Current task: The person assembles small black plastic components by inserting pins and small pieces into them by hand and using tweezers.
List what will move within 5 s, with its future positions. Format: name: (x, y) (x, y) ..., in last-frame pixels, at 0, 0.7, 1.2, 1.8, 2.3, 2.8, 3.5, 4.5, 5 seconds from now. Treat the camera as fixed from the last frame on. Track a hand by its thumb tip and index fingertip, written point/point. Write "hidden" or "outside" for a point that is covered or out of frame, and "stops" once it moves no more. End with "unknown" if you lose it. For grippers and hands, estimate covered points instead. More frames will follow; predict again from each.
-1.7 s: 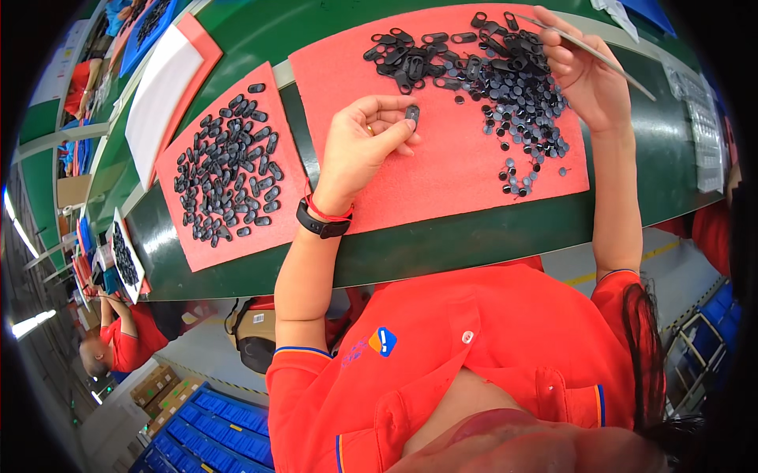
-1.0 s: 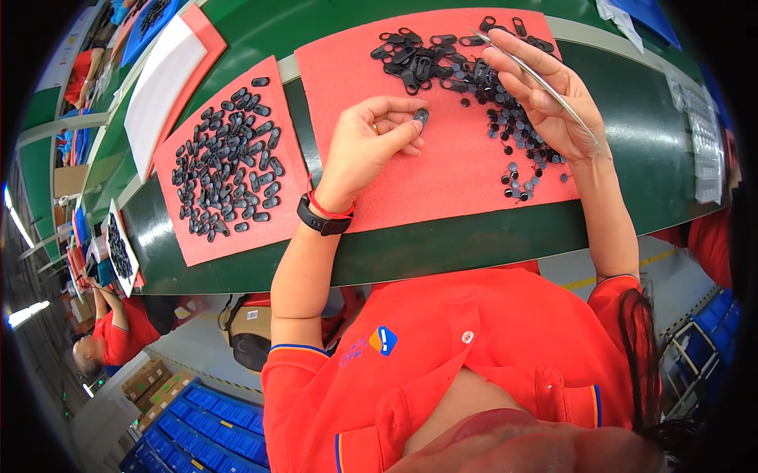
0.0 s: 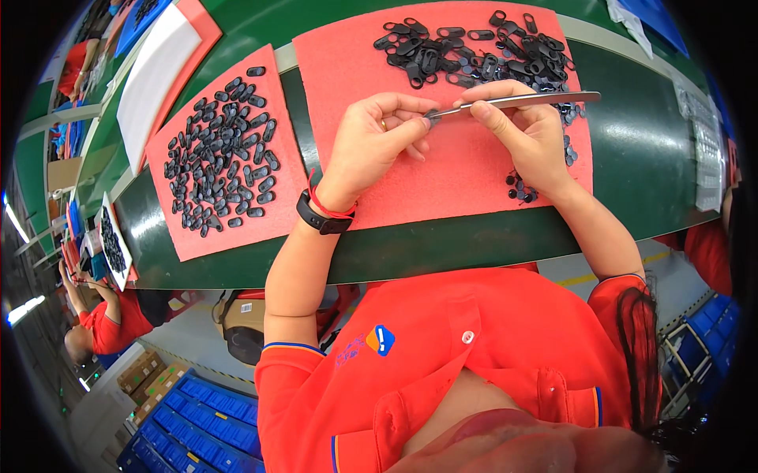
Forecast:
metal tweezers: (519, 101) (525, 114) (525, 115) (520, 98) stops

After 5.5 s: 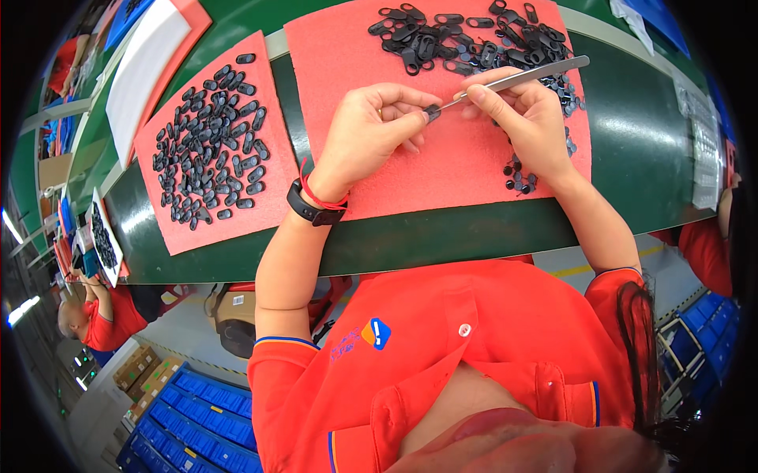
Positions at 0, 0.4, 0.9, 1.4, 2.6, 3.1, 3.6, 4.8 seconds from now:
metal tweezers: (516, 79) (521, 81) (524, 76) (530, 75) (507, 90) (514, 91) (551, 86) (525, 72)
black oval plastic piece: (432, 112) (431, 111) (385, 114) stops
black oval plastic piece: hidden hidden hidden (382, 29) (434, 116) (437, 115) (433, 110) (385, 83)
left hand: (423, 114)/(434, 105) (423, 113)/(434, 103) (371, 75)/(366, 66) (374, 23)/(360, 23) (417, 107)/(414, 110) (425, 115)/(413, 113) (429, 113)/(417, 106) (386, 89)/(385, 78)
right hand: (478, 92)/(465, 82) (480, 93)/(468, 82) (488, 83)/(474, 75) (491, 83)/(476, 72) (456, 120)/(445, 115) (459, 115)/(448, 110) (500, 82)/(490, 71) (497, 78)/(482, 73)

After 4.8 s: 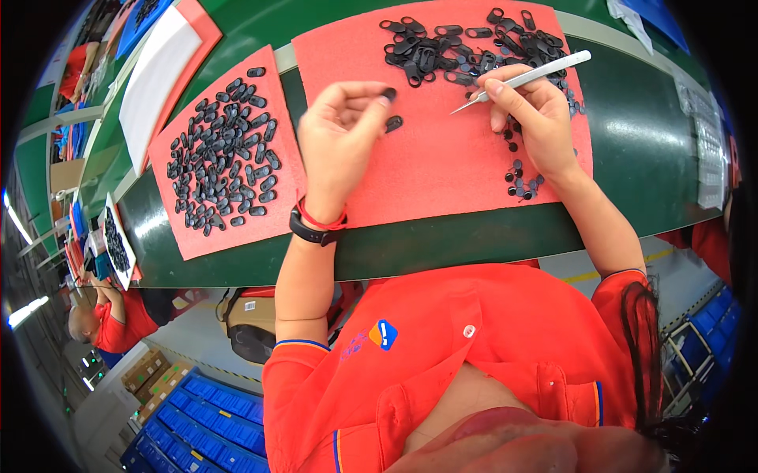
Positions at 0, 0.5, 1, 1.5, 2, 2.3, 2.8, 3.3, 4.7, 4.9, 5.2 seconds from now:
metal tweezers: (522, 79) (520, 83) (513, 90) (511, 93) (510, 97) (509, 96) (520, 94) (526, 87) (521, 87) stops
black oval plastic piece: (388, 95) (370, 102) (370, 102) (370, 102) hidden hidden hidden hidden hidden hidden hidden
black oval plastic piece: hidden hidden hidden hidden hidden hidden (429, 42) (412, 48) (437, 111) stops
left hand: (389, 101)/(389, 90) (378, 59)/(365, 49) (404, 49)/(392, 39) (361, 47)/(354, 33) (416, 36)/(412, 32) (440, 48)/(433, 40) (426, 43)/(417, 41) (406, 60)/(405, 48) (426, 106)/(432, 100) unknown
right hand: (496, 86)/(481, 82) (485, 95)/(473, 91) (475, 109)/(467, 104) (472, 114)/(466, 112) (470, 116)/(467, 115) (470, 115)/(465, 115) (476, 112)/(470, 107) (485, 99)/(477, 93) (481, 97)/(471, 90) stops

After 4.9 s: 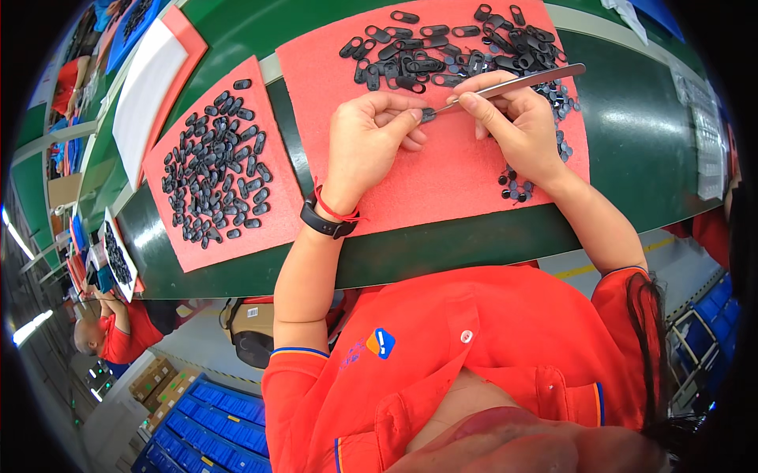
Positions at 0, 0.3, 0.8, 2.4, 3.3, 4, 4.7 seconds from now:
metal tweezers: (512, 86) (510, 88) (513, 86) (481, 102) (535, 80) (527, 104) (523, 93)
black oval plastic piece: hidden hidden hidden hidden (413, 103) (422, 120) (425, 119)
right hand: (470, 100)/(460, 93) (468, 102)/(459, 98) (471, 100)/(462, 93) (443, 127)/(440, 121) (492, 83)/(480, 70) (481, 112)/(469, 101) (481, 104)/(468, 94)

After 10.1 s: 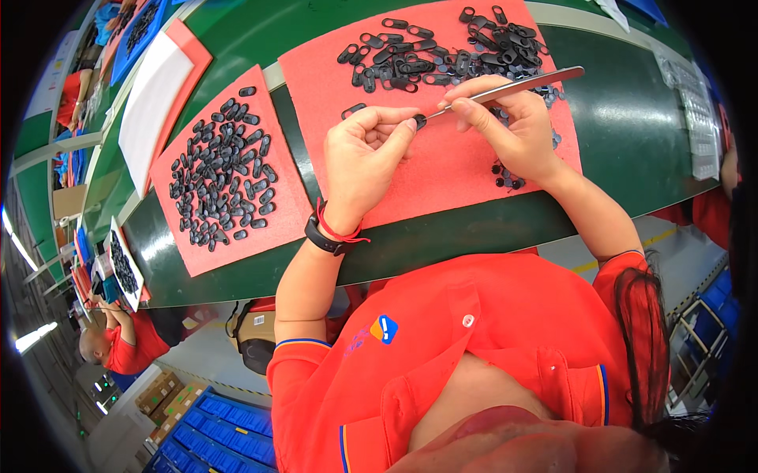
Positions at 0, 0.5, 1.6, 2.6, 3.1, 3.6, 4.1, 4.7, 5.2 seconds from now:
metal tweezers: (507, 90) (523, 57) (519, 57) (503, 72) (499, 72) (507, 72) (492, 85) (489, 90) (486, 89)
black oval plastic piece: (419, 121) (420, 144) (415, 142) stops
black oval plastic piece: hidden hidden (404, 62) (398, 117) (384, 112) (368, 107) (352, 102) stops
black oval plastic piece: hidden hidden (404, 99) (404, 99) (404, 99) (412, 101) (417, 129) stops
left hand: (412, 121)/(415, 113) (410, 141)/(412, 129) (404, 69)/(392, 64) (394, 118)/(391, 115) (382, 105)/(376, 98) (411, 106)/(404, 100) (416, 116)/(412, 114) stops
right hand: (463, 106)/(452, 101) (497, 61)/(479, 57) (486, 64)/(473, 59) (467, 86)/(455, 79) (464, 88)/(452, 81) (475, 83)/(462, 74) (460, 105)/(448, 100) (452, 114)/(440, 112) (452, 114)/(441, 112)

